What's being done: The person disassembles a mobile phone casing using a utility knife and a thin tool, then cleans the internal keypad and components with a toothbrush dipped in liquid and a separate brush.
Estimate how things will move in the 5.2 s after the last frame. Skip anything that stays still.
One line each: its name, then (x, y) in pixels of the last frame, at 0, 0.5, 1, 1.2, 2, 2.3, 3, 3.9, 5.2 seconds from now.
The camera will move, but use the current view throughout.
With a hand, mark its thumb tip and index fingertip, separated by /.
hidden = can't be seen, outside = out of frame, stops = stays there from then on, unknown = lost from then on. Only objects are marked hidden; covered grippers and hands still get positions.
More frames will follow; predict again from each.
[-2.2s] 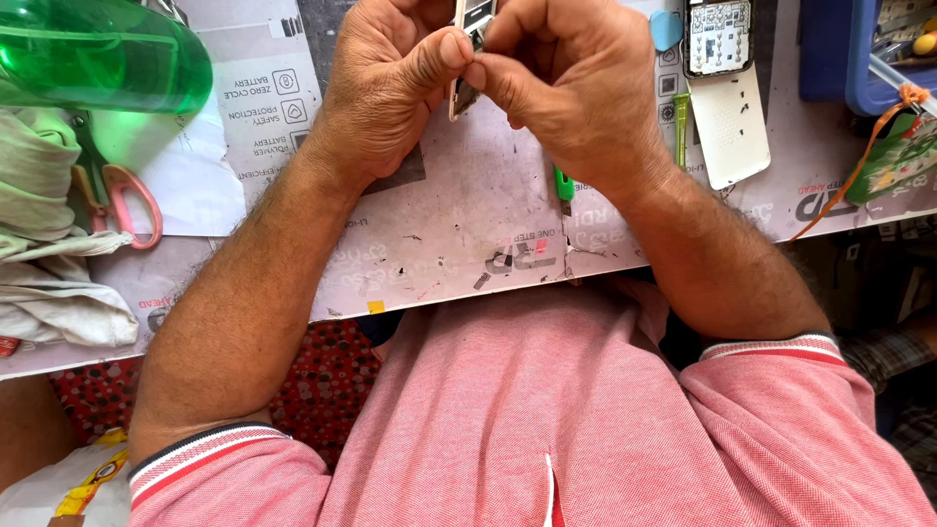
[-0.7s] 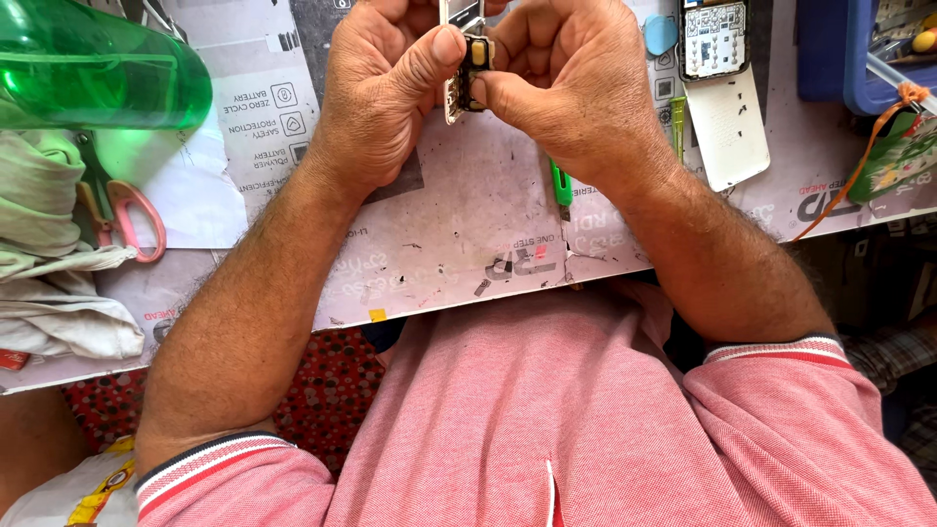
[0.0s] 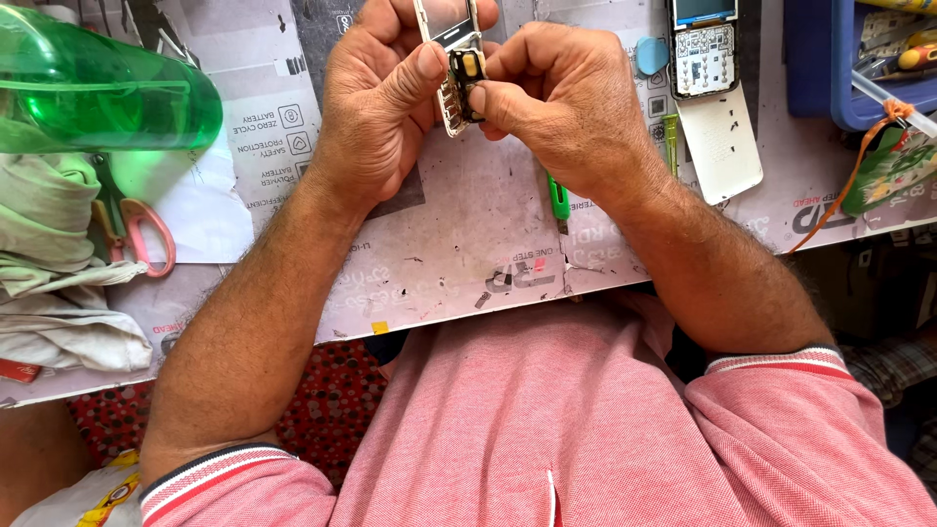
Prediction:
white phone front casing: (447, 53) (446, 59) (411, 45) (412, 41) (414, 46) (412, 29) (472, 114) (460, 111) (456, 112)
rubber phone keypad: (467, 82) (473, 85) (470, 61) (469, 59) (463, 46) (488, 23) (483, 67) (476, 71) (470, 78)
left hand: (428, 55)/(450, 19) (455, 105)/(446, 5) (455, 118)/(448, 10) (452, 114)/(447, 2) (428, 79)/(448, 31) (410, 99)/(439, 1) (423, 56)/(491, 36) (428, 67)/(491, 42) (430, 62)/(500, 52)
right hand: (473, 90)/(480, 86) (483, 92)/(485, 76) (478, 96)/(488, 91) (477, 91)/(490, 93) (481, 86)/(488, 67) (516, 55)/(514, 40) (504, 71)/(514, 41) (480, 80)/(508, 64) (477, 76)/(499, 62)

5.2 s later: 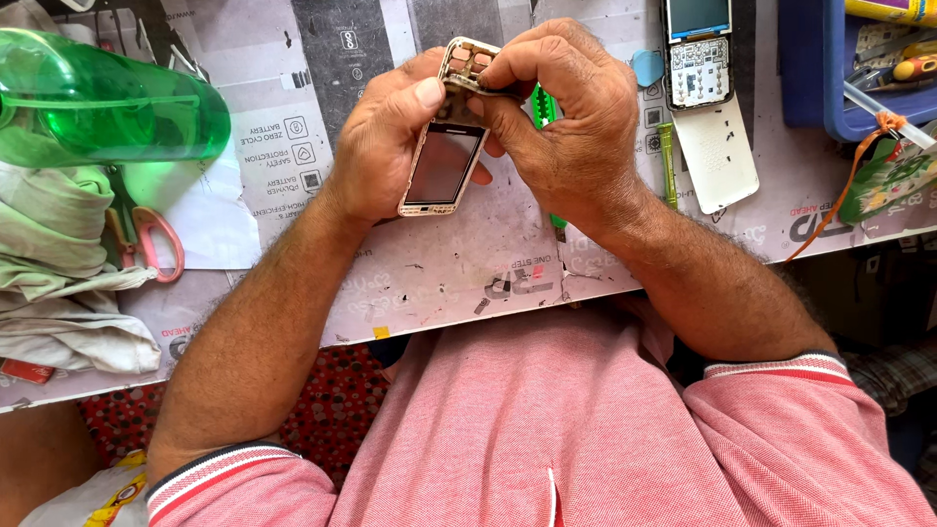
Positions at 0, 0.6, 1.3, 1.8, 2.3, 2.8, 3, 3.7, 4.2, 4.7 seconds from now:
rubber phone keypad: (466, 97) (471, 85) (488, 80) (481, 93) (483, 94) (481, 99) stops
left hand: (427, 82)/(496, 71) (422, 75)/(494, 86) (431, 80)/(494, 87) (434, 96)/(488, 106) (432, 80)/(490, 105) (432, 89)/(489, 117) (435, 88)/(491, 116) (433, 84)/(493, 110) (437, 108)/(492, 104) (435, 107)/(496, 107)
right hand: (473, 94)/(494, 81) (493, 93)/(501, 72) (479, 92)/(496, 63) (487, 95)/(499, 88) (485, 99)/(498, 75) (483, 99)/(491, 86) (485, 102)/(494, 85) (481, 98)/(486, 81) (495, 105)/(493, 84) (497, 99)/(494, 85)

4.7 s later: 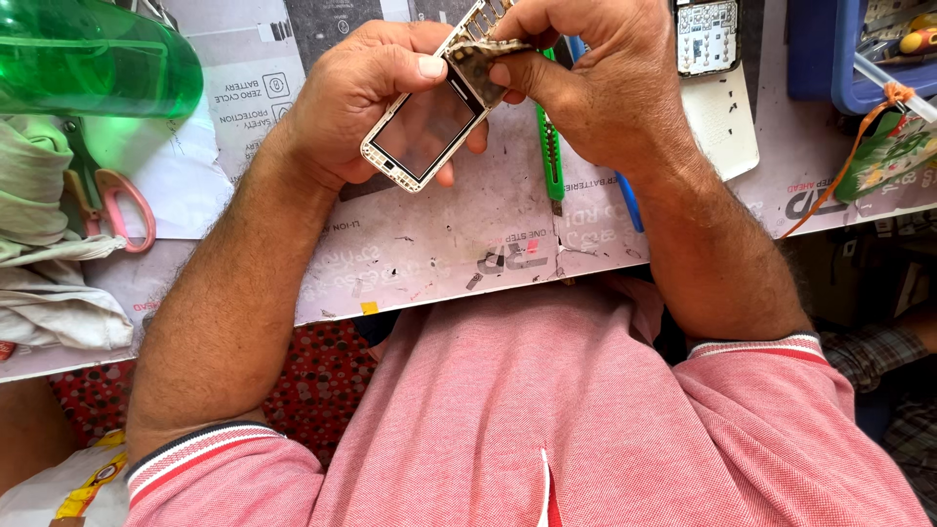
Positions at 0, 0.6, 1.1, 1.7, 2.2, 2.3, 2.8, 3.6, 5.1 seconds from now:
white phone front casing: (441, 94) (441, 85) (436, 81) (415, 78) (401, 72) (401, 71) (398, 62) (397, 70) hidden
rubber phone keypad: (483, 63) (503, 58) (522, 22) (477, 49) (477, 46) (480, 45) outside hidden hidden
left hand: (432, 65)/(496, 69) (431, 64)/(490, 68) (408, 46)/(486, 52) (385, 36)/(468, 39) (359, 28)/(450, 18) (357, 27)/(448, 17) (343, 28)/(433, 16) outside/(442, 21) unknown
right hand: (498, 60)/(495, 43) (505, 56)/(520, 37) (535, 34)/(544, 23) (505, 28)/(514, 32) (494, 30)/(513, 38) (502, 21)/(518, 31) outside (522, 18)/(513, 35) unknown

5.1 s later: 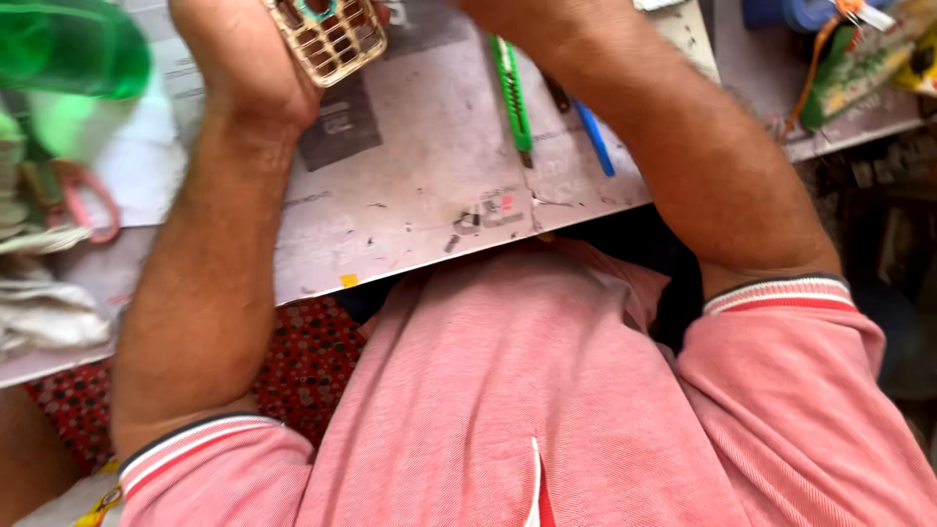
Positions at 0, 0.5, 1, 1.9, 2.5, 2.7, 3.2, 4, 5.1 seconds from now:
white phone front casing: hidden (393, 50) (383, 44) (361, 33) (345, 22) (343, 19) (333, 16) (326, 11) (333, 14)
blue toothbrush: (591, 132) (561, 73) (569, 66) (450, 91) (403, 98) (421, 66) (407, 72) (395, 97) (387, 50)
thin dark metal blade: (556, 94) (556, 94) (541, 67) (529, 2) stops

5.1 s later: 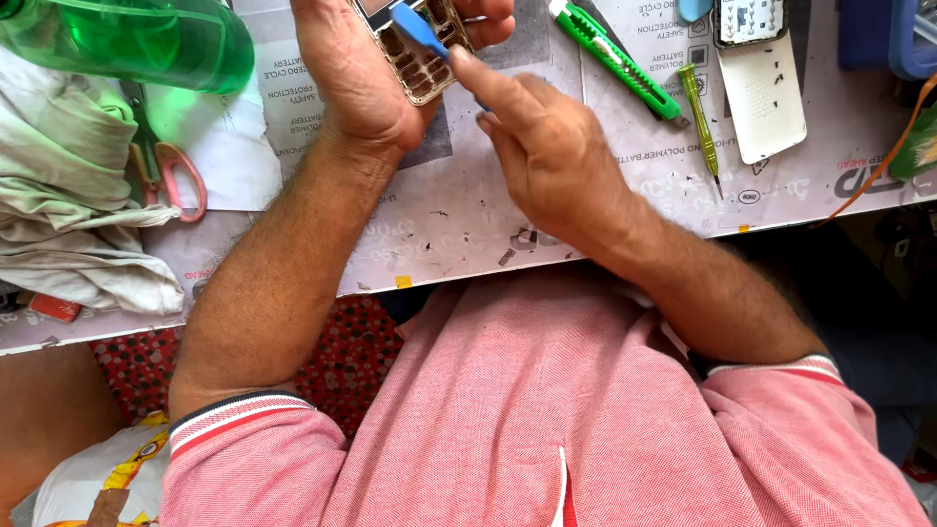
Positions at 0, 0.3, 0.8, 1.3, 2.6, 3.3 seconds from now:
blue toothbrush: (447, 57) (454, 116) (432, 74) (425, 83) (489, 58) (473, 30)
right hand: (484, 132)/(465, 75) (490, 168)/(460, 105) (474, 150)/(454, 87) (477, 144)/(450, 84) (535, 125)/(496, 51) (529, 118)/(490, 44)

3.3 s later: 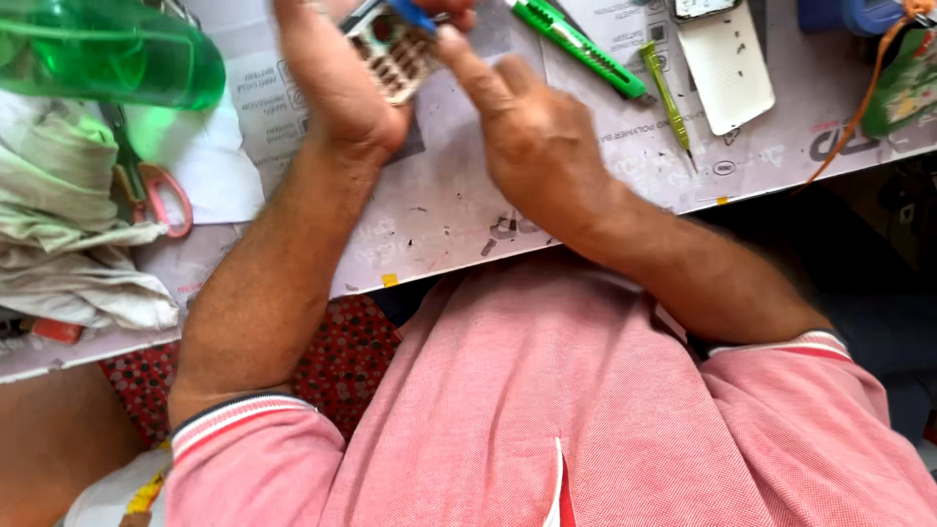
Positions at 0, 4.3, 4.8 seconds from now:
blue toothbrush: (432, 26) (638, 189) (599, 198)
right hand: (498, 110)/(448, 39) (738, 247)/(702, 200) (660, 215)/(662, 202)

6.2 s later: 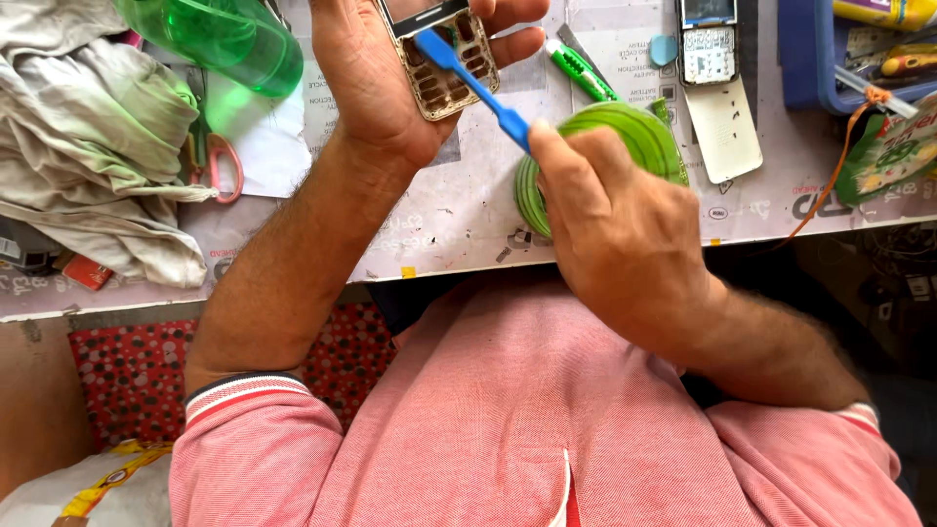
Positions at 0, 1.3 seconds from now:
blue toothbrush: (495, 105) (608, 258)
right hand: (553, 156)/(556, 109) (626, 254)/(652, 214)

